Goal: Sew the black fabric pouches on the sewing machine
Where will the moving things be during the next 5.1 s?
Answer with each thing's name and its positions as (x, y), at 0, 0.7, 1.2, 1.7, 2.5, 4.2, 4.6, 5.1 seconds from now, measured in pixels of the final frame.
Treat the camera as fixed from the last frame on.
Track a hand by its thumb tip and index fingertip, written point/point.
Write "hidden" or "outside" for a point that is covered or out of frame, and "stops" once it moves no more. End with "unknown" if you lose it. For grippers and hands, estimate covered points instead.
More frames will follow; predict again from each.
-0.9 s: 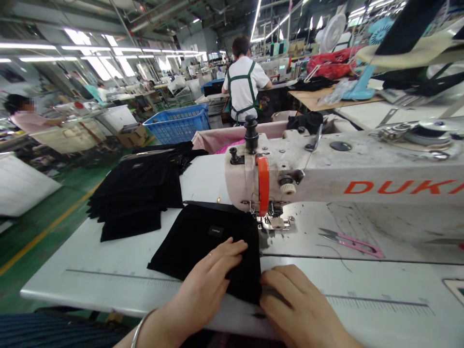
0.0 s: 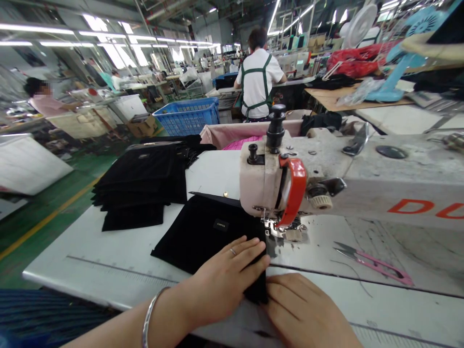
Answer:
black fabric zipper pouch: (216, 242) (219, 236) (219, 236) (218, 235) (218, 234) (218, 231) (220, 216) (218, 199)
left hand: (245, 282)/(272, 263) (254, 295)/(270, 291) (254, 299)/(267, 298) (255, 298)/(266, 300) (254, 292)/(266, 288) (258, 287)/(263, 289) (254, 261)/(264, 262) (257, 230)/(263, 233)
right hand: (270, 303)/(265, 312) (276, 308)/(262, 307) (275, 313)/(262, 309) (278, 308)/(263, 306) (280, 310)/(264, 308) (276, 301)/(261, 290) (275, 285)/(260, 272) (271, 261)/(263, 240)

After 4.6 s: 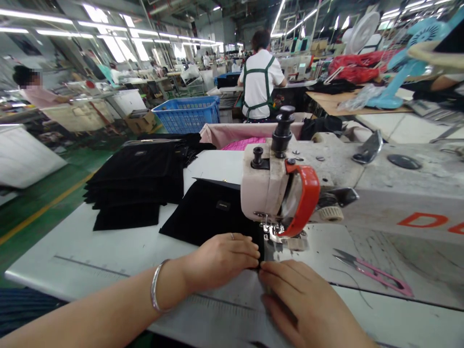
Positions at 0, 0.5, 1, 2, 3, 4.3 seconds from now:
black fabric zipper pouch: (218, 218) (216, 201) (216, 196) hidden (219, 294) (217, 304)
left hand: (252, 266)/(262, 267) (256, 234)/(261, 237) (254, 221)/(262, 220) unknown
right hand: (273, 292)/(258, 279) (270, 267)/(262, 245) (282, 254)/(273, 247) (283, 245)/(279, 244) (265, 278)/(258, 267) outside

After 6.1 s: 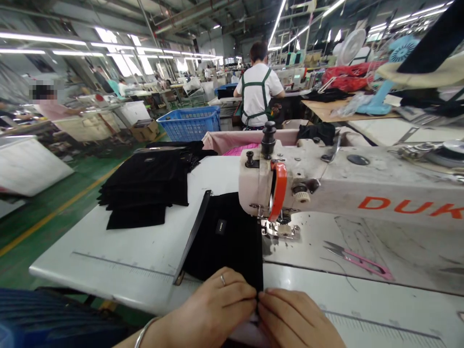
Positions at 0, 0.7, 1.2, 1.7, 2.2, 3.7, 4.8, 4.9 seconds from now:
black fabric zipper pouch: (226, 244) (228, 211) (228, 193) (227, 191) (220, 190) (217, 264) (218, 217) (219, 212)
left hand: (251, 315)/(259, 314) (254, 252)/(260, 252) (255, 223)/(259, 227) (254, 220)/(258, 223) (236, 222)/(244, 219) (272, 343)/(270, 290) (256, 248)/(262, 234) (252, 246)/(260, 235)

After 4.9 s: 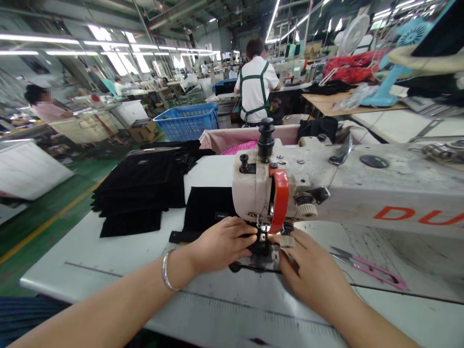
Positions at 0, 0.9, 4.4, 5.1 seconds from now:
black fabric zipper pouch: (216, 217) (215, 215) outside outside
left hand: (252, 253)/(260, 241) (258, 242)/(261, 242) outside (165, 178)/(164, 171)
right hand: (283, 251)/(275, 250) (274, 251)/(265, 247) unknown

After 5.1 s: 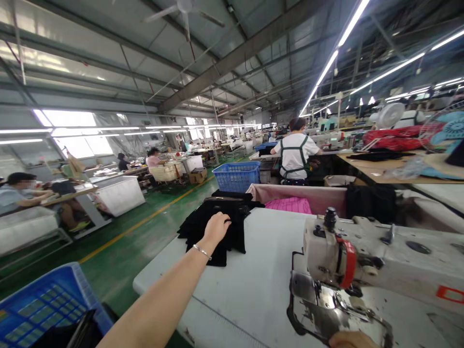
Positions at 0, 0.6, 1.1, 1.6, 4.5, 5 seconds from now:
black fabric zipper pouch: (219, 218) (255, 307) (256, 326) outside outside outside
left hand: (232, 221)/(231, 215) (271, 304)/(275, 291) (277, 328)/(277, 331) outside outside (298, 329)/(292, 329)

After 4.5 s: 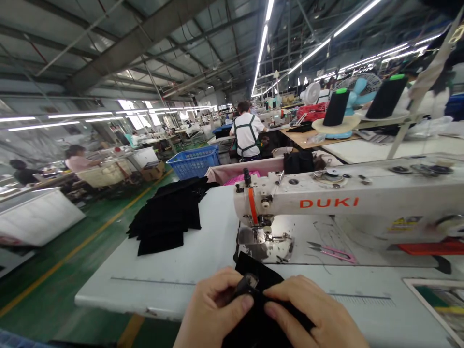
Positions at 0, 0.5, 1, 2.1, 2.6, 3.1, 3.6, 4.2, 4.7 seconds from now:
black fabric zipper pouch: (262, 307) (200, 309) (227, 266) (228, 263) (226, 257) stops
left hand: (256, 298)/(257, 298) (232, 264)/(230, 267) unknown
right hand: (276, 306)/(266, 298) (250, 310)/(226, 308) (265, 258)/(254, 259) (264, 261)/(255, 261) (266, 270)/(255, 268) (264, 272)/(253, 273) (280, 246)/(276, 242) (275, 302)/(272, 301) (268, 298)/(262, 304)

